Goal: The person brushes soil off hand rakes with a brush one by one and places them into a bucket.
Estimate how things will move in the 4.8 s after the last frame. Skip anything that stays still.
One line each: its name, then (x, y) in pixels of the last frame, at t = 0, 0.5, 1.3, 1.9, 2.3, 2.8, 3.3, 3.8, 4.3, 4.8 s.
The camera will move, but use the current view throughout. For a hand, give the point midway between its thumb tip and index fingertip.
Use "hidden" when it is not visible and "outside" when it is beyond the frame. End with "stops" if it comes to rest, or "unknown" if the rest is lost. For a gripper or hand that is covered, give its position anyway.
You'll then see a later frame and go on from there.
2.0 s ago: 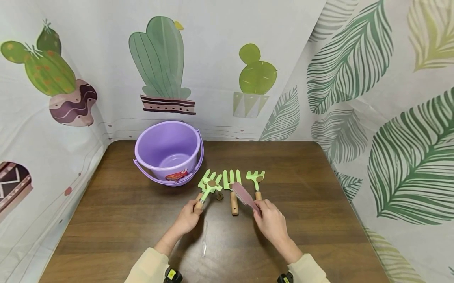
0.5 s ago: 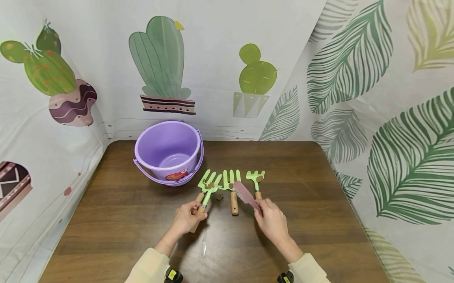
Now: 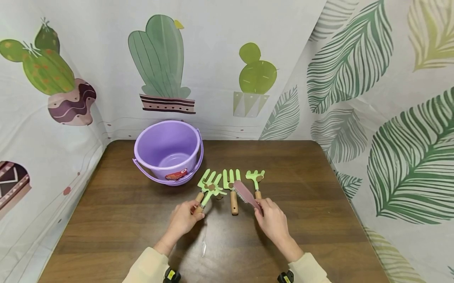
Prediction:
pink cleaning brush: (245, 195) (242, 193) (232, 192) (222, 196) (224, 196) (225, 198) (230, 199) (234, 197) (221, 200) (227, 200)
right hand: (258, 206) (256, 202) (247, 199) (237, 199) (238, 200) (240, 202) (245, 203) (249, 203) (237, 204) (243, 203)

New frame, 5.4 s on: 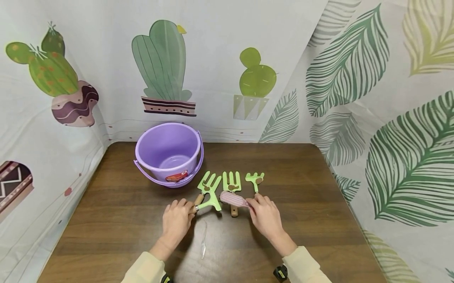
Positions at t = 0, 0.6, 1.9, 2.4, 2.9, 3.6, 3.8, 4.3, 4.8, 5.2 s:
small green hand rake with wooden handle: (202, 205) (200, 205) (194, 198) (190, 189) (188, 178) (187, 161) (183, 157) (173, 151) (167, 149) (162, 147)
pink cleaning brush: (236, 200) (238, 199) (257, 198) (261, 199) (270, 202) stops
left hand: (194, 211) (194, 214) (186, 205) (183, 196) (180, 185) (176, 166) (173, 162) (164, 157) (159, 155) (155, 152)
right hand: (251, 205) (253, 205) (269, 209) (275, 211) (283, 214) stops

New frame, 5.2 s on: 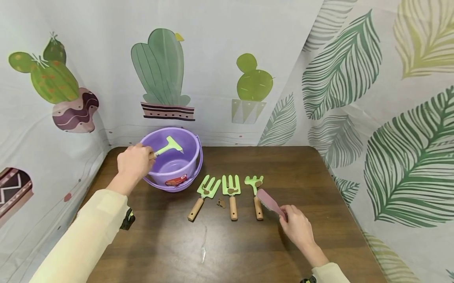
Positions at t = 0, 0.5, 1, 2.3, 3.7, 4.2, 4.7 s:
small green hand rake with wooden handle: (161, 151) (163, 147) (166, 147) hidden (151, 167) stops
left hand: (154, 157) (156, 153) (158, 153) (168, 157) (198, 191) (199, 201) (200, 206)

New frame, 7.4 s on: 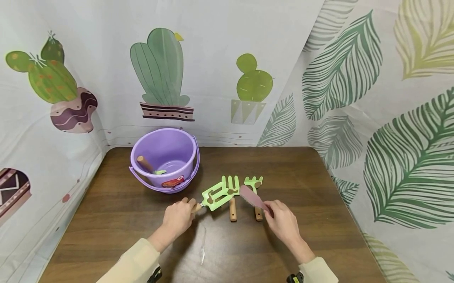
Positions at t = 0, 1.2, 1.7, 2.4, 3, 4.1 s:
green garden fork with wooden handle: (205, 203) (211, 210) (212, 210) (209, 208) (204, 209) (209, 208)
pink cleaning brush: (253, 199) (228, 203) (224, 205) (224, 204) (227, 202) (224, 207)
left hand: (192, 213) (200, 219) (200, 219) (197, 218) (193, 219) (196, 218)
right hand: (266, 209) (242, 209) (239, 209) (240, 209) (242, 207) (239, 212)

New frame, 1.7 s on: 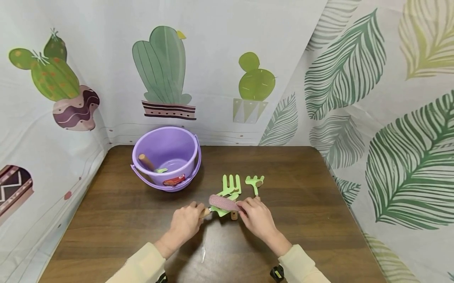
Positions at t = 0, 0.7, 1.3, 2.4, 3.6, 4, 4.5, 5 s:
green garden fork with wooden handle: (213, 209) (211, 207) (206, 208) (211, 207) (207, 208) (207, 208) (202, 209) (206, 208)
pink cleaning brush: (226, 204) (226, 203) (228, 201) (226, 206) (225, 208) (226, 207) (236, 201) (220, 212)
left hand: (201, 218) (198, 216) (194, 218) (198, 216) (195, 217) (195, 218) (190, 219) (195, 219)
right hand: (240, 208) (241, 208) (243, 207) (241, 211) (240, 211) (242, 211) (251, 207) (235, 214)

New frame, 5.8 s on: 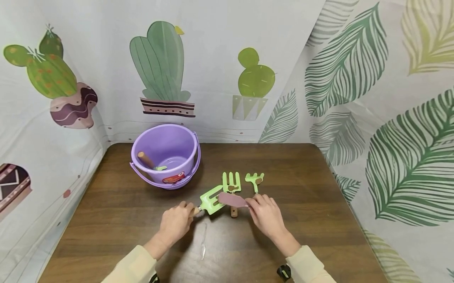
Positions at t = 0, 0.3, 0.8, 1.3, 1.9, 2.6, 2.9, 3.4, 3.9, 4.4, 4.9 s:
pink cleaning brush: (234, 200) (240, 198) (231, 200) (223, 204) (226, 203) (240, 197) (242, 197) (244, 195) stops
right hand: (250, 205) (255, 203) (247, 204) (238, 207) (242, 206) (255, 204) (257, 204) stops

